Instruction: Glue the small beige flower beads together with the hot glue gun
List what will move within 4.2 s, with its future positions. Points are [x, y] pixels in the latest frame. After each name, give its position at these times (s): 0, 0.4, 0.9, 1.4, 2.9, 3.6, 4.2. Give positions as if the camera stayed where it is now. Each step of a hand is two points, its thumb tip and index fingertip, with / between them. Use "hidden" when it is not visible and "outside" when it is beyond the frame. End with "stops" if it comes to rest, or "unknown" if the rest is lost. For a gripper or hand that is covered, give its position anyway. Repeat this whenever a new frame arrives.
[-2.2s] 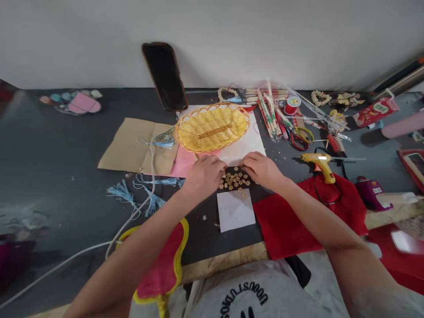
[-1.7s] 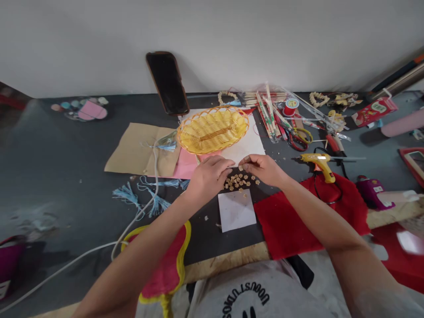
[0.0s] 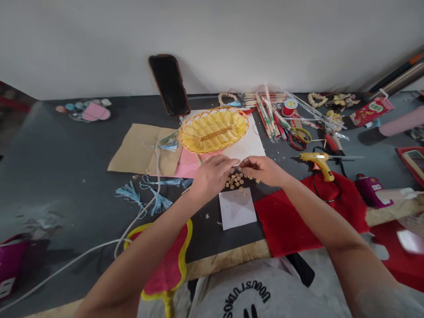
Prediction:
left hand: [231, 168]/[238, 162] [236, 167]/[238, 167] [224, 167]/[226, 168] [211, 177]/[220, 173] [213, 176]/[221, 169] [212, 177]/[220, 171] [241, 170]/[241, 165]
right hand: [241, 170]/[239, 170] [239, 172]/[238, 174] [251, 161]/[253, 165] [241, 167]/[237, 169] [245, 163]/[245, 166] [243, 166]/[242, 168] [244, 158]/[246, 164]

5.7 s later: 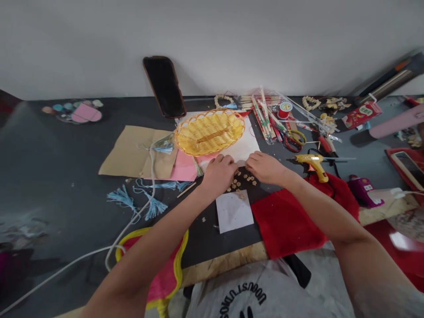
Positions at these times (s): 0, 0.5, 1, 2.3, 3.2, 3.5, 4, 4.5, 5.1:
left hand: [235, 169]/[235, 170] [237, 173]/[240, 170] [243, 176]/[242, 177] [236, 169]/[236, 169] [238, 182]/[247, 178] [246, 180]/[250, 169] [243, 180]/[247, 177] [219, 187]/[220, 187] [214, 190]/[218, 189]
right hand: [248, 168]/[249, 170] [262, 168]/[257, 167] [261, 176]/[249, 173] [259, 181]/[257, 183] [273, 163]/[270, 166] [268, 168]/[270, 173] [270, 161]/[271, 165] [284, 155]/[286, 157] [279, 143]/[281, 142]

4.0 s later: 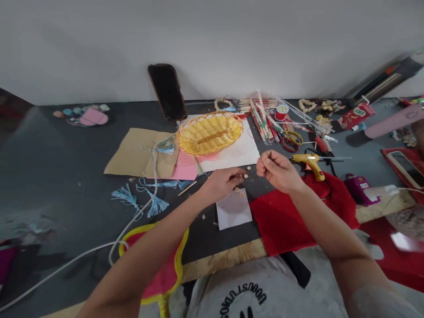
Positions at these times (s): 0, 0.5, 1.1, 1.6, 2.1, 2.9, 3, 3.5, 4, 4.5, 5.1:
small beige flower bead piece: hidden hidden hidden hidden [248, 167] [244, 170] [244, 170] [238, 172] [242, 175] [249, 187] [252, 178]
left hand: [240, 178]/[245, 176] [218, 185]/[219, 186] [213, 189]/[217, 188] [212, 189]/[214, 183] [205, 181]/[208, 174] [201, 181]/[206, 175] [201, 181]/[206, 175] [200, 181]/[205, 176] [199, 181]/[204, 176] [204, 188]/[210, 189] [227, 218]/[230, 219]
right hand: [264, 159]/[266, 163] [280, 154]/[281, 156] [274, 143]/[277, 142] [242, 186]/[229, 185] [256, 172]/[250, 170] [245, 174]/[243, 175] [245, 173]/[243, 175] [243, 174]/[239, 179] [243, 180]/[241, 181] [247, 188]/[251, 191] [249, 183]/[249, 184]

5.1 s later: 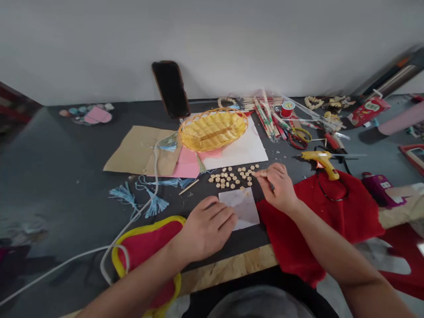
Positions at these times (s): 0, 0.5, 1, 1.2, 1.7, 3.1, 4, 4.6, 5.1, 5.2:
small beige flower bead piece: [259, 174] [251, 187] [251, 188] [249, 188] [245, 195] stops
left hand: [231, 219]/[235, 221] [233, 233]/[233, 216] [236, 255]/[236, 225] [236, 263]/[240, 227] [236, 258]/[242, 226] [232, 214]/[235, 212] stops
right hand: [256, 181]/[255, 182] [250, 187]/[253, 187] [249, 192]/[253, 191] [247, 192]/[249, 192] [243, 202]/[244, 199] stops

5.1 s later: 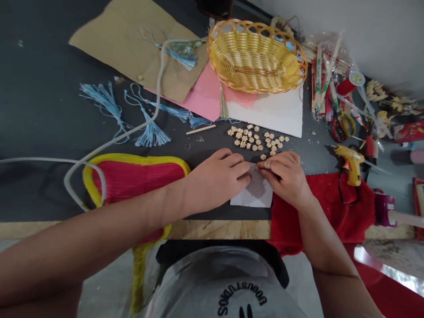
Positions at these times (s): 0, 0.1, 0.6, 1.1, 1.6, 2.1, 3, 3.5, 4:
small beige flower bead piece: [264, 164] [264, 164] [263, 164] [264, 165] [263, 165] [263, 164] [262, 165] [262, 165] [276, 156]
left hand: [242, 181]/[247, 179] [242, 181]/[247, 178] [242, 180]/[247, 179] [242, 181]/[247, 179] [242, 181]/[246, 178] [244, 178]/[248, 176] [245, 178]/[249, 175] [244, 176]/[250, 173] [246, 175]/[254, 172]
right hand: [261, 168]/[259, 170] [261, 168]/[259, 170] [261, 168]/[258, 170] [261, 169]/[258, 169] [261, 168]/[258, 170] [260, 168]/[258, 170] [260, 168]/[258, 170] [262, 168]/[258, 169] [275, 160]/[270, 160]

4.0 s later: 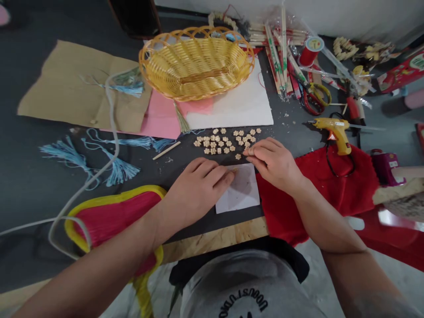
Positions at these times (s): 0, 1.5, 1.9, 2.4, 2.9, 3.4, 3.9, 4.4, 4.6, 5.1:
small beige flower bead piece: [249, 152] [241, 164] stops
right hand: [249, 156]/[245, 158] [244, 168]/[245, 170] stops

